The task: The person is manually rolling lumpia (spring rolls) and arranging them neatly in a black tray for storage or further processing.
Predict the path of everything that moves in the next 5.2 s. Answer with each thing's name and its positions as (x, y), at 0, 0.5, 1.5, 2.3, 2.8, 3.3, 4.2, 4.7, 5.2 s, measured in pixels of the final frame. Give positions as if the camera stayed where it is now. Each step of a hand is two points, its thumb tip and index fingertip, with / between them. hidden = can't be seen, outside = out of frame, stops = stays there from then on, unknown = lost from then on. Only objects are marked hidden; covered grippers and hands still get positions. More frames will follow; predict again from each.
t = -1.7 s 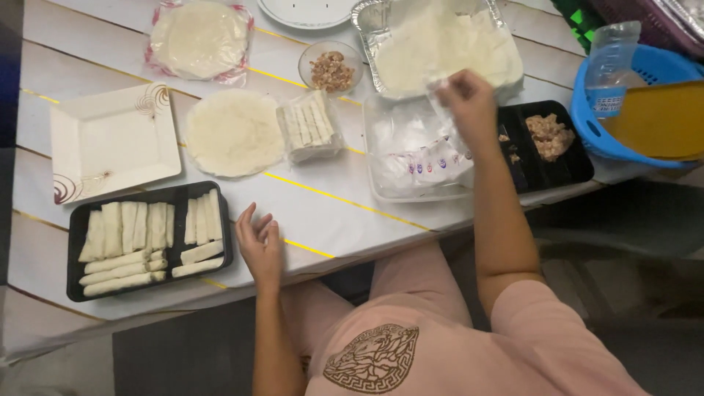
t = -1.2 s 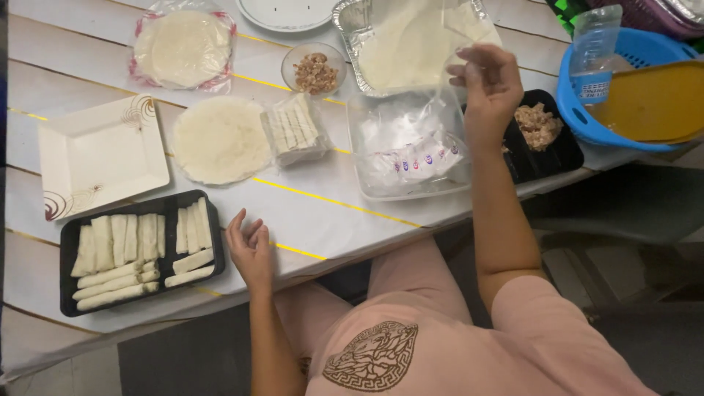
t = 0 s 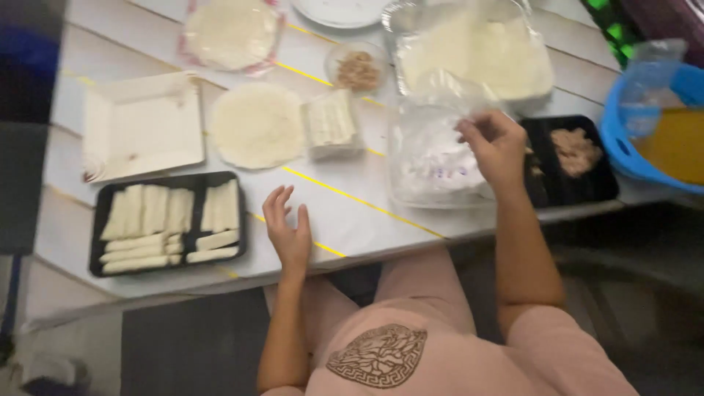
clear plastic bag: (445, 110) (447, 123) (353, 183) (330, 188) (327, 195) (299, 213) (316, 209) (314, 180) (334, 271)
left hand: (302, 208)/(290, 188) (416, 159)/(395, 121) (323, 218)/(315, 187) (287, 212)/(247, 182) (282, 212)/(244, 184) (353, 221)/(315, 190) (302, 219)/(301, 197) (309, 222)/(326, 216) (248, 357)/(273, 368)
right hand: (459, 124)/(467, 122) (469, 131)/(483, 120) (385, 144)/(386, 134) (373, 166)/(390, 155) (370, 171)/(377, 163) (334, 228)/(342, 208) (337, 228)/(327, 227) (347, 203)/(335, 167) (430, 259)/(409, 225)

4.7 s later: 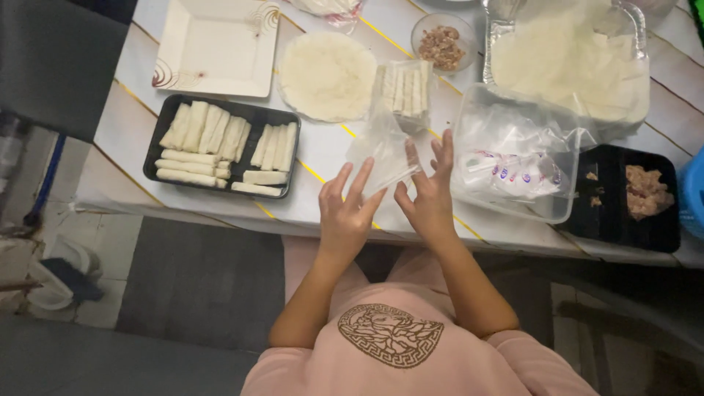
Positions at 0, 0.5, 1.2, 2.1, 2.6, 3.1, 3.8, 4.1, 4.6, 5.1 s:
clear plastic bag: (383, 151) (398, 246) (360, 112) (359, 111) (354, 134) (349, 136) (343, 132) (338, 130) (336, 145) (331, 134)
rolled lumpia: (261, 146) (261, 146) (265, 150) (362, 136) (389, 160) (358, 162) (353, 162) (350, 162) (354, 167) (354, 155)
clump of meat filling: (648, 192) (648, 192) (648, 192) (648, 192) (648, 192) (658, 186) (644, 183) (637, 174) (653, 155) (423, 32)
left hand: (367, 190)/(386, 190) (296, 301)/(315, 319) (361, 161)/(367, 140) (381, 174)/(389, 149) (362, 178)/(365, 152) (359, 180)/(366, 155) (355, 178)/(362, 153) (352, 178)/(358, 153) (357, 180)/(358, 157) (344, 174)/(349, 147)
right hand: (404, 184)/(407, 144) (501, 263)/(484, 223) (285, 153)/(266, 148) (360, 150)/(364, 124) (384, 167)/(401, 148) (672, 182)/(683, 175) (642, 215)/(659, 171) (639, 182)/(646, 163) (637, 166)/(692, 130) (425, 42)/(427, 38)

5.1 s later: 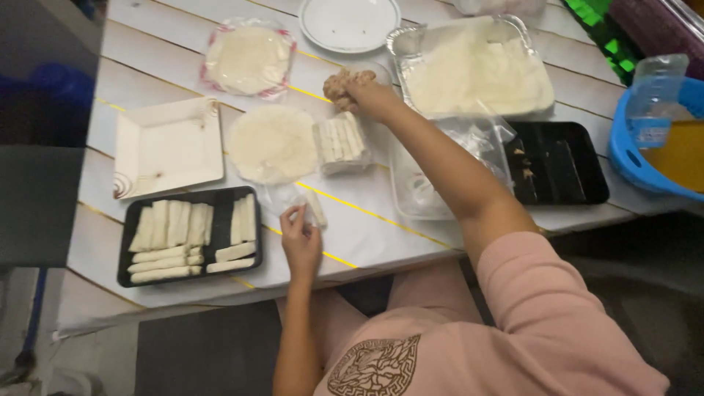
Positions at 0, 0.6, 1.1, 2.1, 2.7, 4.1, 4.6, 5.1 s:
clump of meat filling: (345, 87) (349, 85) (342, 79) (363, 92) stops
black plastic meat tray: (552, 163) (552, 163) (552, 163) (551, 176) (428, 87) hidden (159, 90) (159, 90)
clear plastic tub of bags: (449, 168) (449, 168) (449, 168) (449, 168) (449, 168) (449, 168) (449, 168) (455, 210)
right hand: (344, 98)/(346, 93) (375, 108)/(362, 93) (335, 98)/(341, 68) (566, 225)/(569, 210) (479, 120)/(469, 109) (304, 150)/(289, 136) (327, 171)/(317, 162) (448, 268)/(431, 238)

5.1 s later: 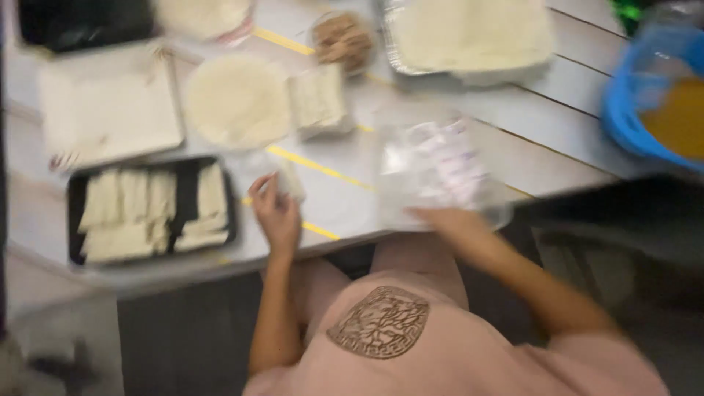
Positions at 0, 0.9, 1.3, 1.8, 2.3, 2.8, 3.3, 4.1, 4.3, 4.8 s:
clear plastic bag: (264, 171) (253, 173) (254, 174) (256, 175) (256, 181) (252, 178) (263, 179) (264, 184) (265, 186) (269, 195)
rolled lumpia: (293, 181) (280, 187) (284, 182) (289, 194) (298, 194) (336, 196) (310, 216) (319, 225) (324, 221) (298, 203)
clear plastic tub of bags: (440, 174) (475, 149) stops
left hand: (287, 201)/(276, 173) (286, 212)/(274, 183) (289, 213)/(279, 184) (290, 214)/(283, 187) (283, 213)/(272, 189) (283, 217)/(276, 189) (293, 217)/(295, 196) (301, 214)/(300, 190) (302, 218)/(300, 193) (315, 215)/(316, 193)
right hand: (431, 235)/(415, 205) (284, 187)/(284, 167) (285, 195)/(275, 162) (296, 207)/(287, 189) (301, 188)/(304, 174) (329, 183)/(339, 175) (296, 206)/(289, 194) (315, 209)/(309, 195) (312, 208)/(305, 190) (315, 197)/(307, 187)

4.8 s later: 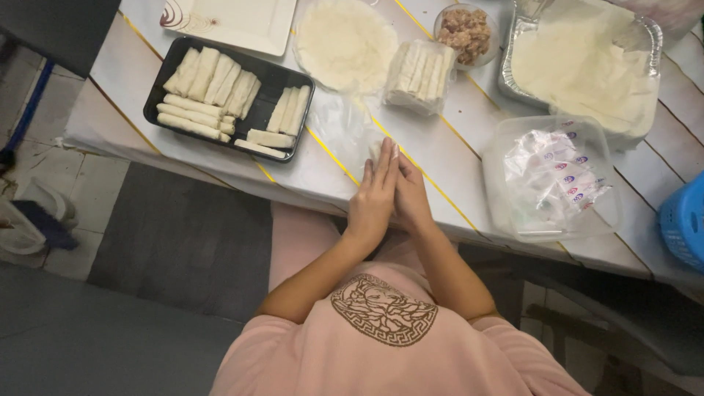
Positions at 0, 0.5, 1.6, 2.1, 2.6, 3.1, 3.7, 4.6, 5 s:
clear plastic bag: (354, 132) (401, 128) (378, 132) (377, 136) (363, 133) (359, 143) (386, 146) (364, 148) (375, 143)
rolled lumpia: (375, 152) hidden (394, 158) (395, 158) hidden hidden hidden (353, 172) (373, 163)
left hand: (387, 168)/(401, 147) (393, 176)/(403, 159) (398, 174)/(414, 165) (376, 162)/(376, 161) (378, 164)/(386, 145) (399, 178)/(405, 159) (374, 143)/(408, 102) (373, 152)/(366, 136) (352, 130)/(354, 130)
right hand: (391, 154)/(385, 144) (386, 164)/(388, 148) (402, 165)/(419, 145) (402, 165)/(399, 156) (390, 176)/(383, 166) (382, 179)/(375, 173) (384, 167)/(393, 164) (386, 131)/(382, 121) (383, 123)/(385, 128)

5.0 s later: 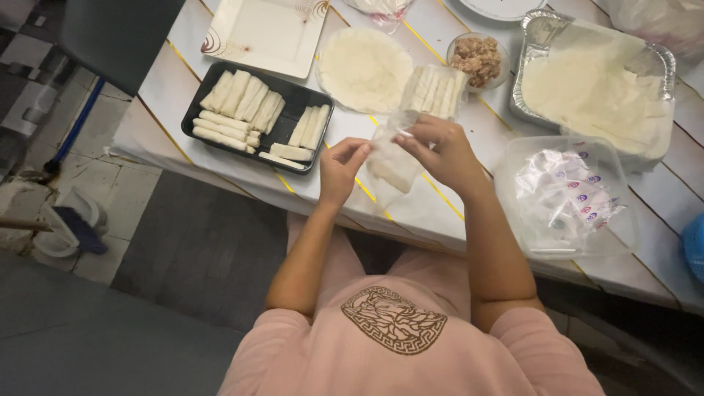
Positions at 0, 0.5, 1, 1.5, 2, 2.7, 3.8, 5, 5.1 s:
clear plastic bag: (392, 157) (391, 166) (402, 168) (403, 171) (407, 177) (422, 188) (428, 179) (435, 183) (435, 182)
rolled lumpia: (389, 176) (392, 182) (405, 183) (376, 166) (385, 154) hidden (431, 171) stops
left hand: (370, 146)/(372, 146) (386, 161)/(372, 161) (391, 192)/(382, 145) (370, 168)/(364, 145) (409, 182)/(400, 164) (421, 199)/(417, 195) (399, 188)/(395, 187) (419, 192)/(402, 183) (419, 193)/(409, 196)
right hand: (399, 139)/(402, 144) (402, 141)/(404, 140) (403, 137)/(397, 141) (434, 159)/(424, 160) (431, 188)/(423, 183) (403, 190)/(410, 178) (425, 181)/(437, 171) (427, 183)/(435, 176) (427, 186)/(437, 176)

